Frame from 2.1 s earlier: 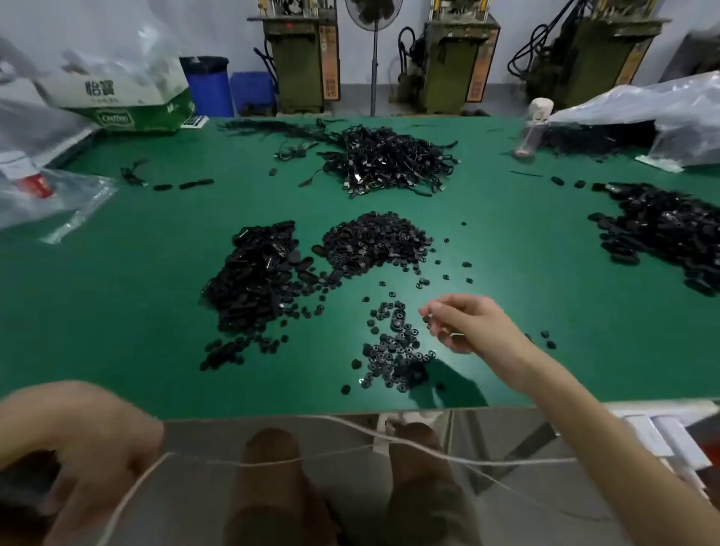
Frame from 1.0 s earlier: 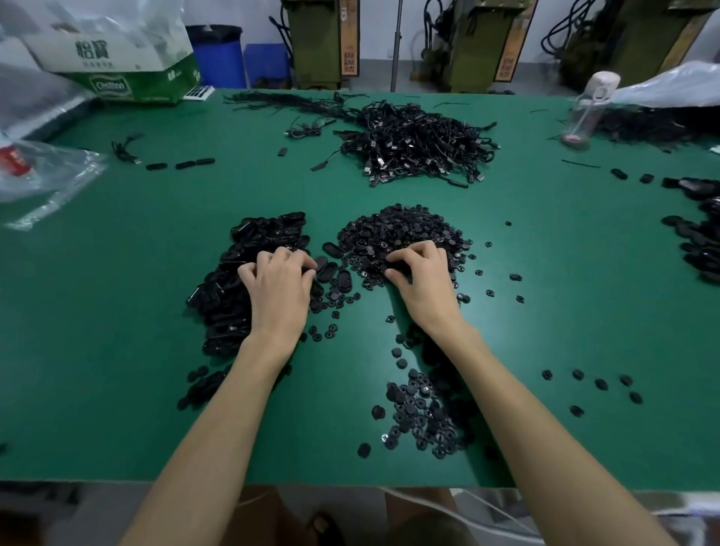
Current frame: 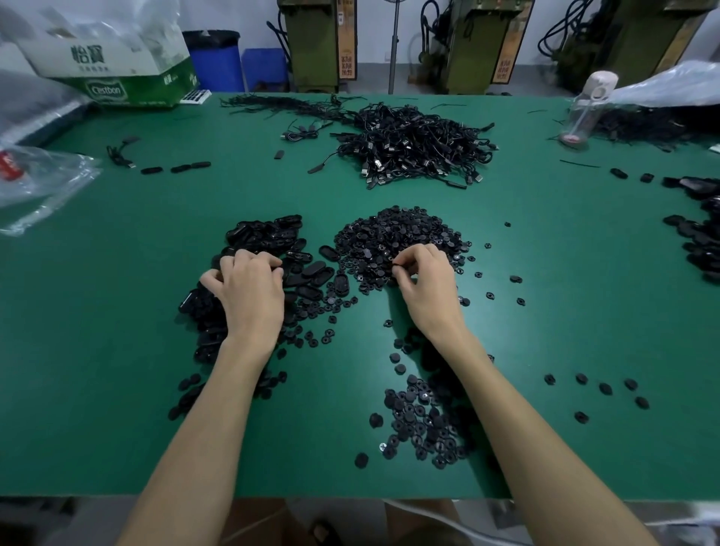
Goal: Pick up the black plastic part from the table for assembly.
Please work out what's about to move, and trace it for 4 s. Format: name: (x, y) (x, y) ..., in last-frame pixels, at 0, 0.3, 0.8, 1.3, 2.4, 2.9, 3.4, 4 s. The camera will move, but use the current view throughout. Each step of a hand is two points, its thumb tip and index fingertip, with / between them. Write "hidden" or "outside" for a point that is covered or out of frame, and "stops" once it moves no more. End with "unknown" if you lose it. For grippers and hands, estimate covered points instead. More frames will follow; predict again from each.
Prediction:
black oval plastic shell: hidden hidden (283, 254) (399, 247) (390, 248) (376, 248) (383, 251) (390, 256)
small black plastic button: (395, 266) (396, 263) (397, 259) (411, 247) (405, 252) (396, 250) (395, 254) hidden
left hand: (273, 267)/(273, 261) (277, 262)/(279, 259) (294, 251)/(291, 248) (393, 265)/(397, 249) (387, 261)/(383, 254) (373, 254)/(372, 244) (376, 251)/(378, 257) (386, 264)/(387, 260)
right hand: (398, 265)/(396, 264) (400, 264)/(398, 263) (401, 265)/(396, 258) (414, 252)/(420, 245) (409, 256)/(412, 246) (397, 256)/(398, 249) (399, 260)/(399, 255) (402, 260)/(402, 256)

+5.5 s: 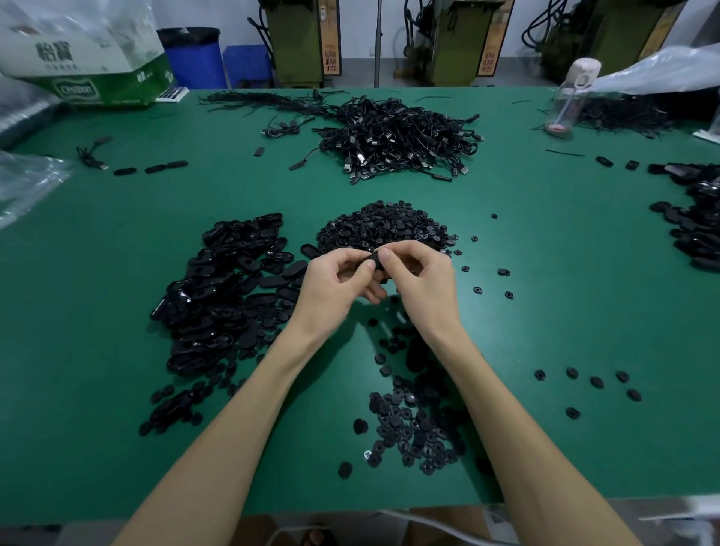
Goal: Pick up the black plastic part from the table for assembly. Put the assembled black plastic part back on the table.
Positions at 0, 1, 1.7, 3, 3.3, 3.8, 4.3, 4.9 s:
black oval plastic shell: (376, 259) (376, 254) (494, 259) hidden hidden hidden (479, 273) (479, 273)
left hand: (368, 266)/(375, 264) (367, 262)/(376, 261) (268, 254)/(262, 247) (380, 261)/(379, 250) (384, 264)/(382, 252) (387, 265)/(381, 254) (379, 258)/(376, 250) (382, 254)/(380, 248)
right hand: (386, 253)/(380, 255) (380, 259)/(374, 245) (501, 249)/(494, 242) (412, 260)/(417, 251) (405, 264)/(411, 253) (405, 265)/(415, 246) (396, 268)/(396, 246) (400, 264)/(410, 243)

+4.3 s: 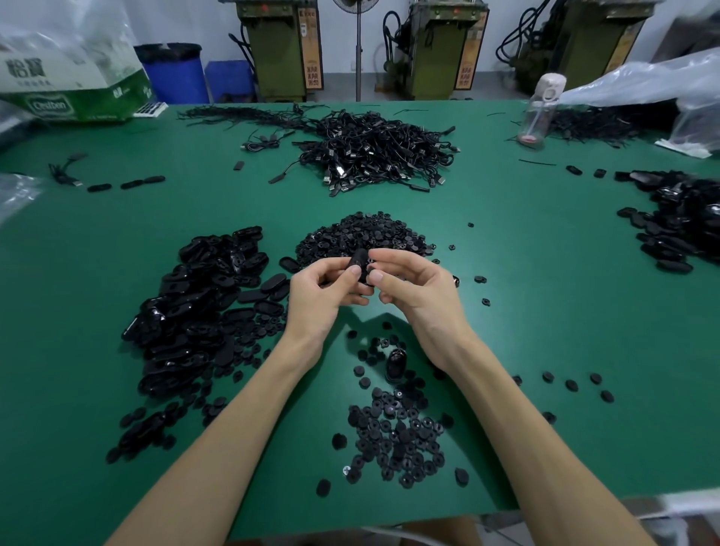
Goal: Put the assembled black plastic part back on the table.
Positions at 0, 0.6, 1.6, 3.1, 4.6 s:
black oval plastic shell: (359, 262) (366, 267) (381, 265) (370, 268) (364, 268)
left hand: (357, 269)/(354, 261) (359, 266)/(357, 260) (373, 278)/(377, 270) (358, 268)/(368, 274) (366, 266)/(364, 268)
right hand: (373, 279)/(372, 257) (377, 275)/(387, 253) (382, 270)/(393, 259) (378, 273)/(374, 258) (358, 290)/(371, 284)

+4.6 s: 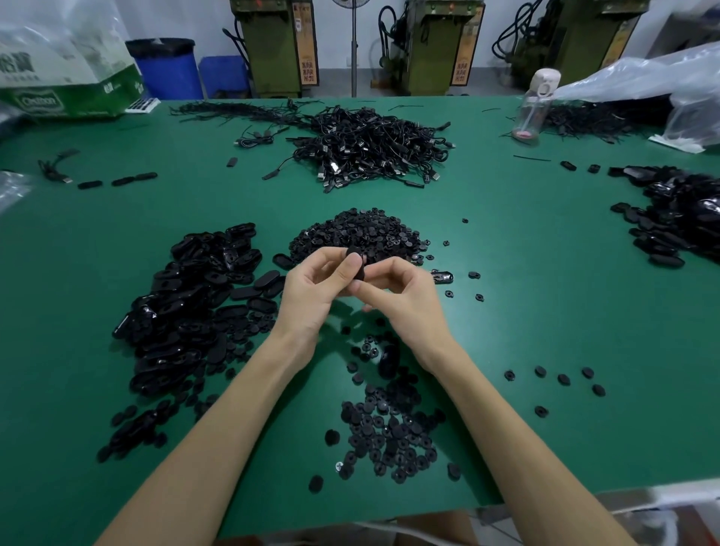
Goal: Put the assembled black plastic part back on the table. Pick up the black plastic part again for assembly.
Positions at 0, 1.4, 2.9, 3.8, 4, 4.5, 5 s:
black oval plastic shell: hidden hidden hidden (280, 251) (340, 268) (354, 274) (363, 278)
small black plastic button: hidden hidden hidden hidden (390, 271) (362, 264) (371, 264)
left hand: (359, 262)/(357, 265) (350, 280)/(359, 280) (224, 295)/(219, 278) (257, 243)/(270, 234) (327, 262)/(343, 256) (343, 264)/(351, 257) (352, 277)/(357, 261)
right hand: (351, 287)/(363, 280) (368, 275)/(370, 277) (430, 264)/(435, 254) (389, 282)/(394, 286) (392, 265)/(397, 274) (365, 268)/(358, 282) (379, 269)/(376, 264)

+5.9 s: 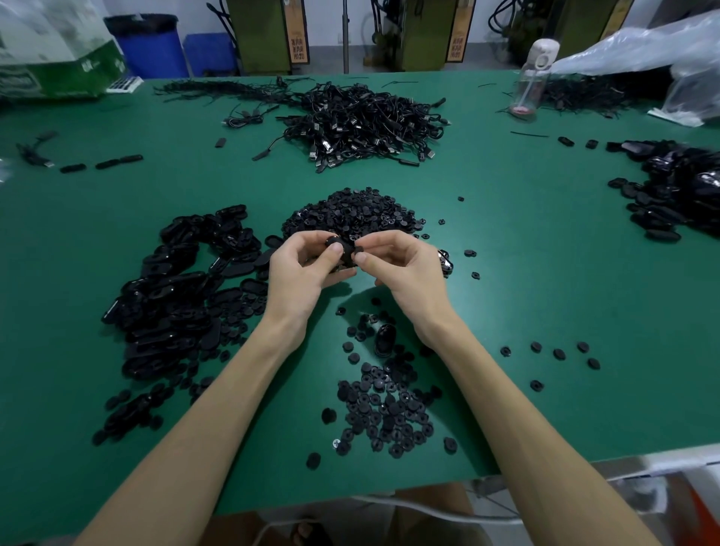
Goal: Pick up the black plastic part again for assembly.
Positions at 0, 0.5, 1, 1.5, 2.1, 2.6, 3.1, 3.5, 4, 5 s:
black oval plastic shell: (341, 248) (347, 247) (356, 254) (359, 256) (355, 256) (359, 257) (360, 254) (359, 258) (360, 252) (361, 250)
left hand: (336, 248)/(334, 243) (329, 244)/(328, 245) (348, 250)/(344, 253) (353, 257)/(346, 254) (351, 261)/(353, 248) (353, 260)/(355, 249) (356, 264)/(355, 251) (354, 266)/(353, 254) (355, 262)/(351, 250) (354, 257)/(355, 246)
right hand: (360, 259)/(361, 249) (365, 253)/(372, 245) (360, 259)/(376, 248) (365, 257)/(382, 244) (368, 261)/(362, 257) (370, 262)/(368, 255) (370, 258)/(375, 254) (366, 263)/(369, 256) (369, 258)/(375, 253) (365, 259)/(368, 248)

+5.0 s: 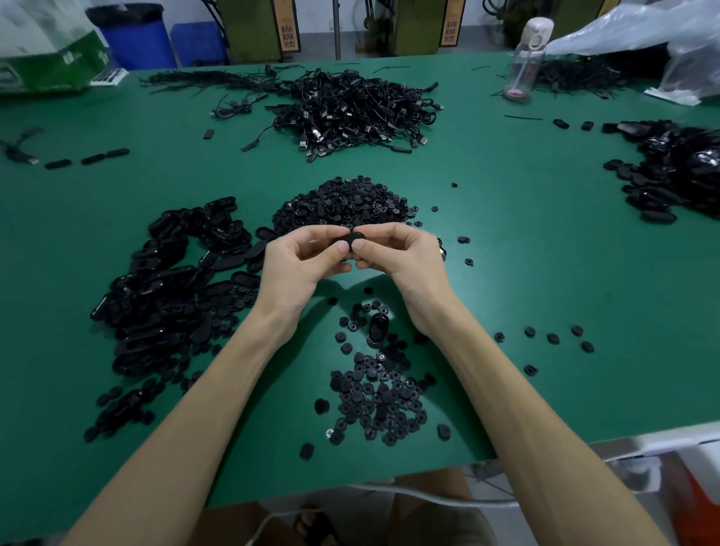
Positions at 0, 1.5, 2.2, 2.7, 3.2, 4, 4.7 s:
left hand: (345, 247)/(345, 235) (332, 247)/(330, 235) (349, 251)/(346, 237) stops

